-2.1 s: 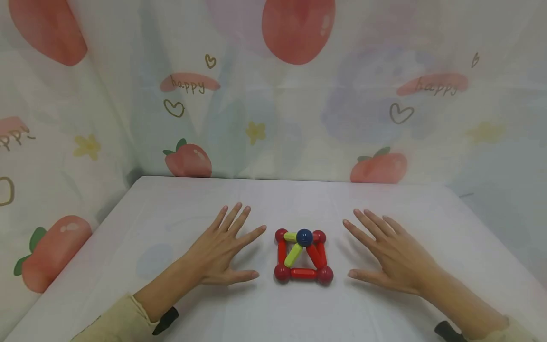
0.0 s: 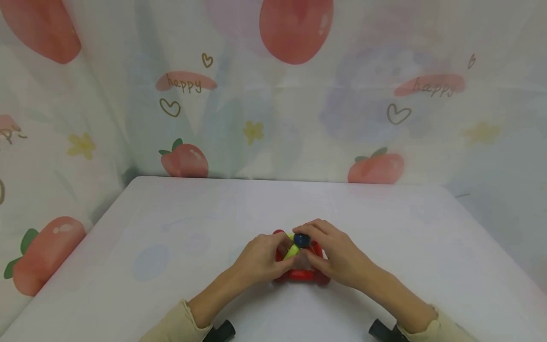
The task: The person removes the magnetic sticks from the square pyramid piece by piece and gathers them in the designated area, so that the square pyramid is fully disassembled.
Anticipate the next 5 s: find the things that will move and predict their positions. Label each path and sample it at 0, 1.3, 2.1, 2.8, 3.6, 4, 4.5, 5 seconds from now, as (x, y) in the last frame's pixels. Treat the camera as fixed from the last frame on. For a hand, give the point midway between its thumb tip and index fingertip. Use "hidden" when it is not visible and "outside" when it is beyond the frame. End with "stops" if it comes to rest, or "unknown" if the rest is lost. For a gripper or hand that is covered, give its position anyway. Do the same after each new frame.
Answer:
blue magnetic ball: (302, 239) (303, 239) (303, 239) (301, 236) (322, 228) (354, 223) (397, 217) (406, 226)
lime green magnetic stick: (291, 253) (281, 254) (283, 268) stops
left hand: (303, 255) (294, 255) (301, 241) stops
right hand: (308, 243) (308, 243) (309, 243) (308, 240) (329, 231) (360, 225) (402, 217) (409, 226)

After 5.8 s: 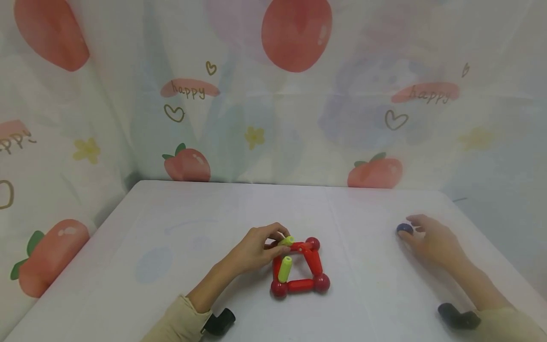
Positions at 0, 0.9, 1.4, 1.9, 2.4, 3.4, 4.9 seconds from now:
lime green magnetic stick: (286, 241) (288, 241) (284, 236) (271, 237) (264, 243) (261, 236) (219, 219)
left hand: (298, 245) (300, 244) (295, 240) (282, 240) (275, 246) (274, 239) (234, 222)
right hand: (411, 226) (335, 271) (330, 284) stops

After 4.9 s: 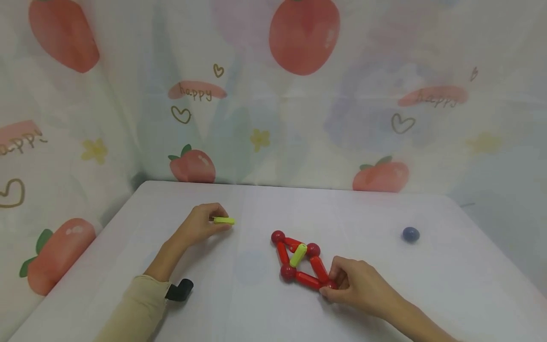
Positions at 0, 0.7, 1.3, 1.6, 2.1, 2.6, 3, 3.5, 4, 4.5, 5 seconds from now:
lime green magnetic stick: (298, 256) (298, 256) (298, 256) (298, 256) (310, 255) (302, 260) (288, 270) (276, 272) (273, 267) (257, 258) (226, 245)
left hand: (238, 224) (230, 224) (240, 216) (276, 228) (315, 248) (306, 262) (288, 272) (283, 272) (281, 270) (267, 261) (238, 248)

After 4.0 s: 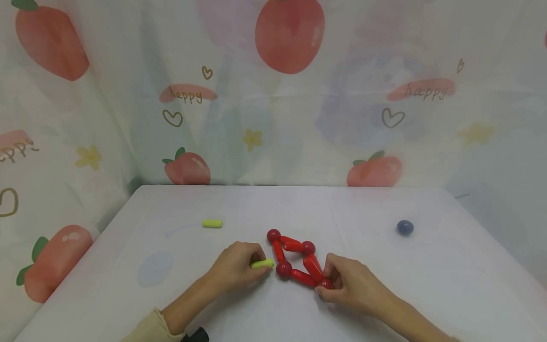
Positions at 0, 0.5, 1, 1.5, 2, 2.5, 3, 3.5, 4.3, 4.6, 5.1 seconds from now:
lime green magnetic stick: (262, 264) (248, 256) (218, 245) (208, 237) stops
red magnetic stick: (313, 270) (313, 270) (313, 270) (313, 270) (313, 270) (313, 270) (313, 270) (298, 275) (290, 287) (290, 290) (265, 273)
red magnetic ball: (326, 284) (326, 285) (325, 285) (326, 284) (326, 284) (318, 292) (313, 293) stops
left hand: (277, 267) (262, 259) (233, 248) (222, 239) (221, 237) (252, 243) (296, 267) (313, 281) (306, 292) (306, 294) (280, 275)
right hand: (330, 287) (329, 286) (330, 287) (330, 287) (329, 287) (327, 296) (323, 297) (320, 297) stops

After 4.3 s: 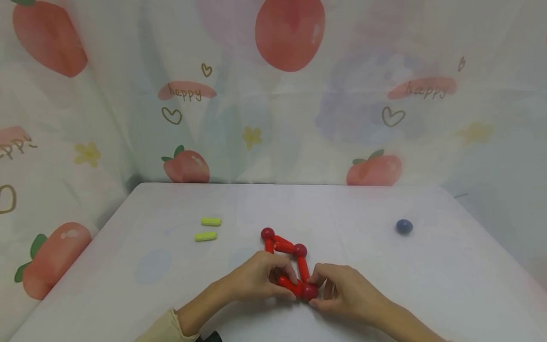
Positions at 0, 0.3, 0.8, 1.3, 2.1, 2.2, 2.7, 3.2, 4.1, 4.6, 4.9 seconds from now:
red magnetic stick: (290, 286) (289, 289) (264, 272) (215, 246) (202, 245) stops
red magnetic stick: (285, 247) (285, 247) (285, 247) (285, 247) (285, 247) (285, 247) (285, 247) (279, 253) (272, 259) (274, 260) (265, 256)
red magnetic ball: (309, 292) (310, 291) (310, 292) (309, 292) (309, 292) (309, 292) (309, 291) (311, 292) (325, 287) (329, 279) (331, 277)
red magnetic stick-and-ball square base: (288, 262) (288, 262) (288, 261) (287, 261) (287, 262) (287, 262) (287, 261) (283, 269) (287, 280) (292, 281) (294, 280)
left hand: (305, 291) (305, 292) (280, 274) (230, 249) (219, 247) (219, 247) (248, 247) (290, 255) (286, 261) (287, 263) (280, 258)
right hand: (319, 295) (318, 294) (318, 295) (318, 295) (318, 294) (317, 295) (314, 294) (317, 296) (331, 289) (335, 278) (337, 277)

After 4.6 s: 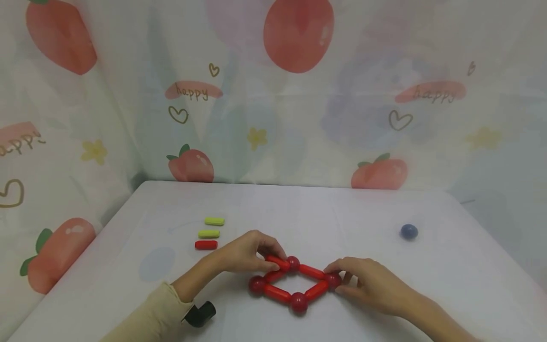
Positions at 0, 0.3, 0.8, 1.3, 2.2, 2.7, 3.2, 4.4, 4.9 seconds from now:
red magnetic stick: (278, 262) (269, 258) (209, 257) (204, 253) stops
red magnetic ball: (332, 282) (334, 280) (337, 278) (338, 279) (334, 274) (329, 273) (325, 275) (352, 266) (367, 271)
red magnetic stick-and-ball square base: (295, 283) (296, 283) (300, 280) (300, 281) (297, 273) (291, 269) (288, 270) (290, 273) (289, 274)
left hand: (290, 265) (283, 260) (224, 260) (218, 257) (306, 277) (322, 280) (320, 283) (325, 291) (324, 293)
right hand: (338, 282) (340, 281) (344, 279) (341, 282) (336, 278) (332, 276) (328, 278) (355, 268) (370, 269)

